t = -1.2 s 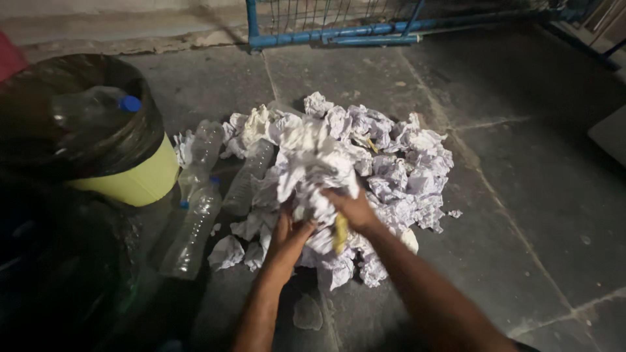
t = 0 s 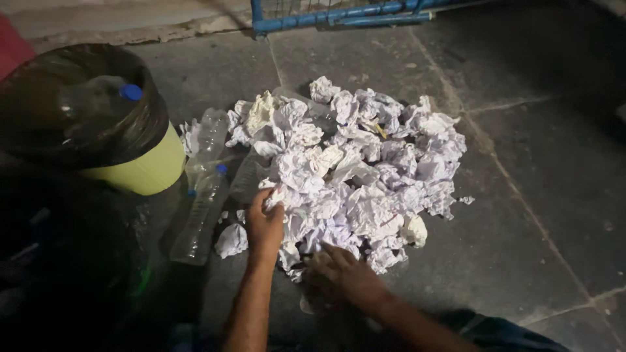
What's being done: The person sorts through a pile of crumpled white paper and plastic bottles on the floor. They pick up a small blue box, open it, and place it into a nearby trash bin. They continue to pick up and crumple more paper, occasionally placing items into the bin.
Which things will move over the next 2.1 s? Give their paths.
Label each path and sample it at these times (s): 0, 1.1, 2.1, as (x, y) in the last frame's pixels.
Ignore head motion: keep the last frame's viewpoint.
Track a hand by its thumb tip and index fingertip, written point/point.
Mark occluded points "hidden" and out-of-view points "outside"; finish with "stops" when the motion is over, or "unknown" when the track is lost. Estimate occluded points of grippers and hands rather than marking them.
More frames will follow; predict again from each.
bunch of crumpled white paper: (305, 196) (303, 195) (311, 168)
crumpled yellow-brown paper: (319, 277) (364, 183) (368, 187)
left hand: (281, 204)/(273, 189) (309, 216)/(295, 182) (326, 206)/(315, 185)
right hand: (332, 288)/(316, 257) (395, 179)/(387, 158) (419, 142)/(437, 108)

